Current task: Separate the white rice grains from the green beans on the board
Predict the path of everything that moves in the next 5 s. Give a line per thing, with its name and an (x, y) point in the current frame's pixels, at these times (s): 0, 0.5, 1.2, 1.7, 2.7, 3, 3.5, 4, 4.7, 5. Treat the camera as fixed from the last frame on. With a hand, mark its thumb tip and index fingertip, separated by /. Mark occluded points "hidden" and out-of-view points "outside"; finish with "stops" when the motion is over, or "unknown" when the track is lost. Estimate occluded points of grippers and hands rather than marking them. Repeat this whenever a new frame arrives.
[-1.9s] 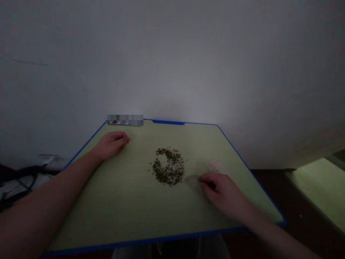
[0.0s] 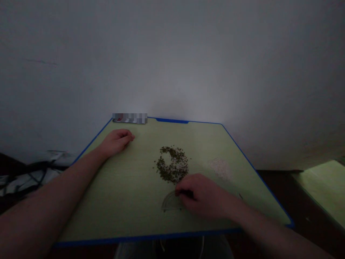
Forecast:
clear plastic protractor: (172, 202) (183, 219) (183, 209) (202, 186) (199, 180) (196, 181) (198, 189) (197, 184) (199, 177) (213, 175)
right hand: (186, 198)/(181, 204) (196, 215)/(188, 219) (195, 215)/(183, 212) (210, 191)/(204, 185) (208, 182)/(201, 178) (206, 183)/(198, 178) (207, 191)/(200, 186) (208, 187)/(201, 182) (208, 181)/(203, 177) (217, 175)/(213, 174)

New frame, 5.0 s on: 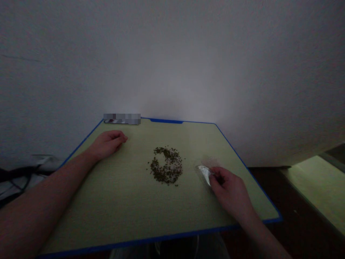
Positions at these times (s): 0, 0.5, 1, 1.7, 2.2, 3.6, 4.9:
clear plastic protractor: (206, 174) (207, 169) (203, 158) (170, 144) (178, 141) (196, 181) (203, 180)
right hand: (210, 174)/(205, 173) (211, 170)/(207, 168) (209, 160)/(206, 159) (175, 140)/(167, 139) (178, 141)/(178, 137) (207, 186)/(195, 178) (211, 185)/(202, 176)

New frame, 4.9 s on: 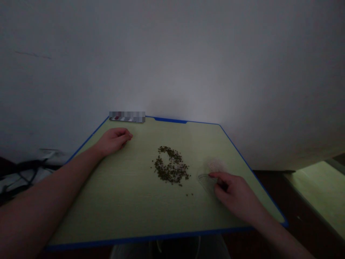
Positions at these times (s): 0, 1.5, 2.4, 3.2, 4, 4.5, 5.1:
clear plastic protractor: (207, 181) (195, 177) (185, 184) (183, 180) (181, 180) (173, 177) (178, 182)
right hand: (216, 186)/(206, 177) (204, 179)/(192, 173) (196, 184)/(181, 180) (191, 181)/(178, 179) (187, 179)/(176, 179) (180, 176)/(170, 175) (190, 181)/(175, 179)

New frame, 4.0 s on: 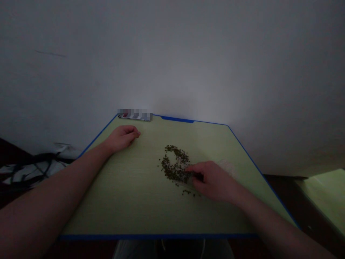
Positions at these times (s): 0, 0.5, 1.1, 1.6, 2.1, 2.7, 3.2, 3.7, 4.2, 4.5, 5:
clear plastic protractor: (189, 180) (181, 177) (186, 182) (187, 188) (136, 202) (176, 207) (188, 220) (169, 213) (185, 226) (193, 199) (174, 134)
right hand: (196, 180)/(184, 179) (189, 176)/(178, 175) (199, 182)/(184, 179) (197, 189)/(186, 182) (146, 184)/(132, 198) (183, 196)/(174, 204) (202, 218)/(192, 225) (181, 207)/(166, 208) (199, 224)/(181, 222) (205, 199)/(194, 191) (179, 137)/(173, 130)

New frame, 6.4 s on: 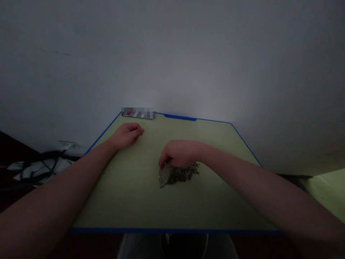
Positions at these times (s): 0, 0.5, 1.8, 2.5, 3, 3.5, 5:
clear plastic protractor: (164, 176) (186, 166) (164, 198) (169, 208) (208, 180) (196, 201) (197, 217)
right hand: (171, 164)/(159, 171) (194, 163)/(182, 164) (179, 198)/(163, 194) (172, 230)/(170, 230) (229, 185)/(215, 181) (216, 209)/(201, 204) (211, 213)/(198, 208)

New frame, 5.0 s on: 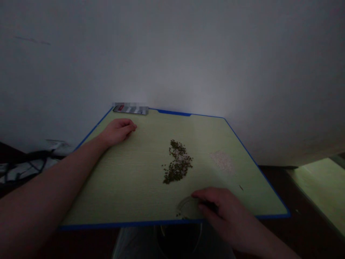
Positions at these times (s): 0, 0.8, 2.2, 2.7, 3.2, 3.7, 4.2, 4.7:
clear plastic protractor: (189, 207) (190, 198) (198, 184) (210, 173) (204, 172) (198, 168) (200, 169) (196, 175)
right hand: (203, 203)/(190, 199) (205, 205)/(192, 198) (217, 202)/(200, 190) (220, 188)/(209, 178) (215, 185)/(203, 175) (208, 181)/(197, 172) (208, 178)/(199, 172) (208, 183)/(197, 178)

